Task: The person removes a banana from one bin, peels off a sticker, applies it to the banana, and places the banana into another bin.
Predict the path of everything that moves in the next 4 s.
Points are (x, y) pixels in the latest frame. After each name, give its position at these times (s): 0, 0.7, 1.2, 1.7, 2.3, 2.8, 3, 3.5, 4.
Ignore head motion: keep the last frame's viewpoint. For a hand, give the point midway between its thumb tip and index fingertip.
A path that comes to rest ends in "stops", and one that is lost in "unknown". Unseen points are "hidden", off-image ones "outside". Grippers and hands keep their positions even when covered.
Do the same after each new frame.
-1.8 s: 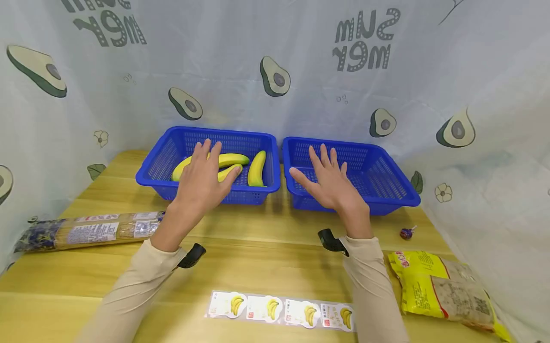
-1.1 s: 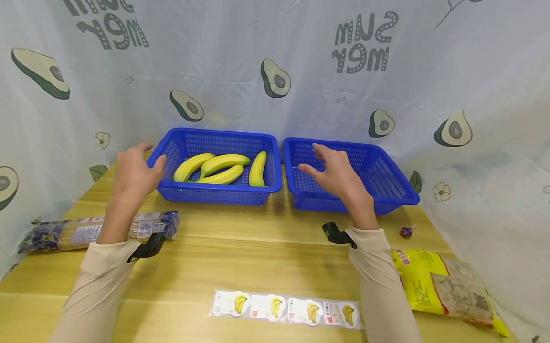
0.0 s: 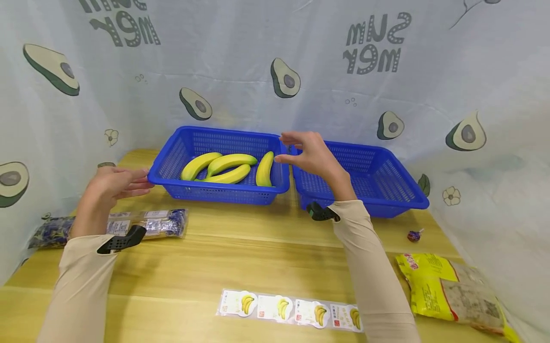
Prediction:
yellow banana with green tips: (230, 159) (230, 159) (230, 159) (230, 159) (228, 162) (224, 166) (223, 168) (227, 160) (236, 156)
right hand: (288, 147) (261, 145) (252, 150) (250, 152) (254, 156) (253, 166) (252, 167) (252, 157) (263, 153)

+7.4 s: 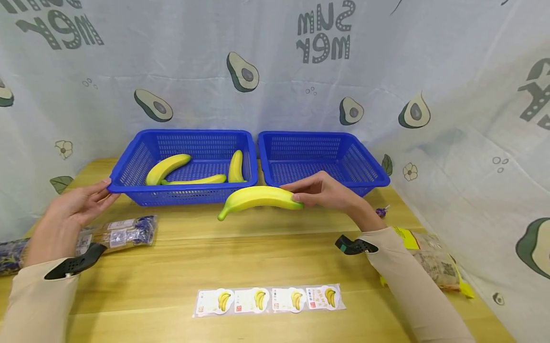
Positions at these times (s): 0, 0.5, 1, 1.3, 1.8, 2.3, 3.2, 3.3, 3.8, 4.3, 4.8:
yellow banana with green tips: (260, 195) (259, 217) (265, 226) stops
strip of banana stickers: (270, 300) (270, 300) (270, 300) (270, 300) (270, 300) (270, 300) (269, 302) (268, 303) (258, 305) (256, 308) (243, 279)
white sticker with banana picture: (324, 297) (324, 297) (324, 297) (324, 297) (324, 297) (324, 297) (323, 302) (322, 304) (311, 303) (304, 293) (295, 265)
right hand: (297, 195) (296, 215) (299, 225) (298, 226) (298, 227) (296, 232) (296, 238) (296, 237) (295, 234) (299, 221) (295, 217)

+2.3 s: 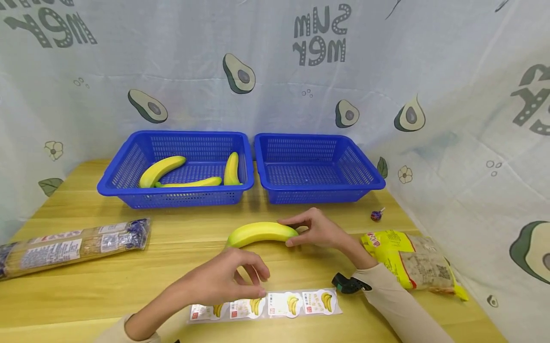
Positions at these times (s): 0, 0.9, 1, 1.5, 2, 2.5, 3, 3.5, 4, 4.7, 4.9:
strip of banana stickers: (266, 305) (264, 306) (263, 307) (253, 309) (251, 312) (238, 283) (238, 272) (238, 268) (236, 265) (237, 267) (238, 270)
white sticker with banana picture: (320, 302) (319, 306) (318, 307) (307, 306) (300, 296) (290, 268) (285, 253) stops
left hand: (275, 289) (311, 311) (309, 312) (298, 314) (291, 306) (279, 276) (276, 263) stops
right hand: (292, 235) (292, 240) (292, 239) (291, 237) (295, 223) (291, 220) (285, 251) (285, 250) (293, 246) (297, 243) (298, 242)

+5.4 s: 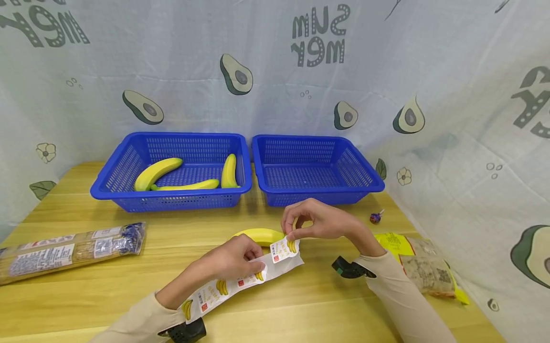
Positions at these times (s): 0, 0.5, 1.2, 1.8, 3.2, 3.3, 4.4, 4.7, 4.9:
strip of banana stickers: (238, 282) (244, 299) stops
white sticker with banana picture: (284, 249) (276, 235) (268, 231) (264, 229) (259, 234) (259, 234) (260, 236) stops
left hand: (272, 274) (290, 290) (267, 241) (260, 228) (256, 232) (257, 233) (258, 241) (258, 245) (259, 245)
right hand: (298, 240) (292, 230) (282, 226) (280, 225) (272, 229) (270, 232) (274, 239) stops

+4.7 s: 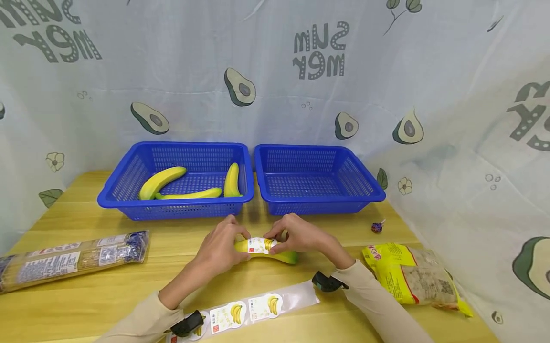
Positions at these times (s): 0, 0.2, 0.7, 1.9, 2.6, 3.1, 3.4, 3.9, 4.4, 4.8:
yellow banana with green tips: (259, 248) (259, 249) (268, 247) (310, 215) (292, 168) (283, 159) (282, 162) (281, 173) (279, 177) (277, 181)
white sticker with banana picture: (260, 246) (262, 247) (268, 246) (315, 217) (295, 169) (286, 159) (285, 162) (283, 173) (280, 177) (279, 183)
left hand: (260, 253) (260, 253) (266, 246) (274, 206) (278, 197) stops
right hand: (276, 250) (275, 250) (275, 242) (320, 214) (305, 165) (295, 157) (295, 158) (293, 171) (292, 177) (291, 180)

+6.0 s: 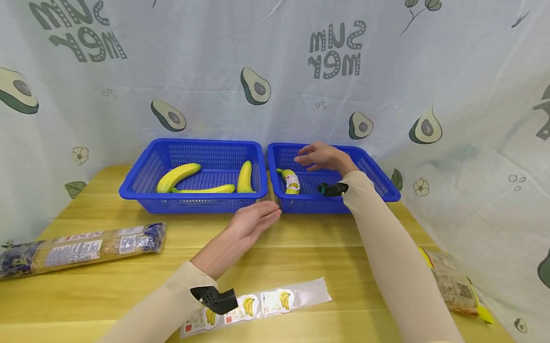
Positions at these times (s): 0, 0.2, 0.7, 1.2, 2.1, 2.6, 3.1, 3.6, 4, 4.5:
left hand: (285, 207) (276, 217) (233, 215) (187, 206) (140, 193) (134, 190) stops
right hand: (307, 159) (304, 156) (289, 154) (257, 150) (220, 154) (214, 156) (203, 159) (198, 164) (202, 168) (210, 179)

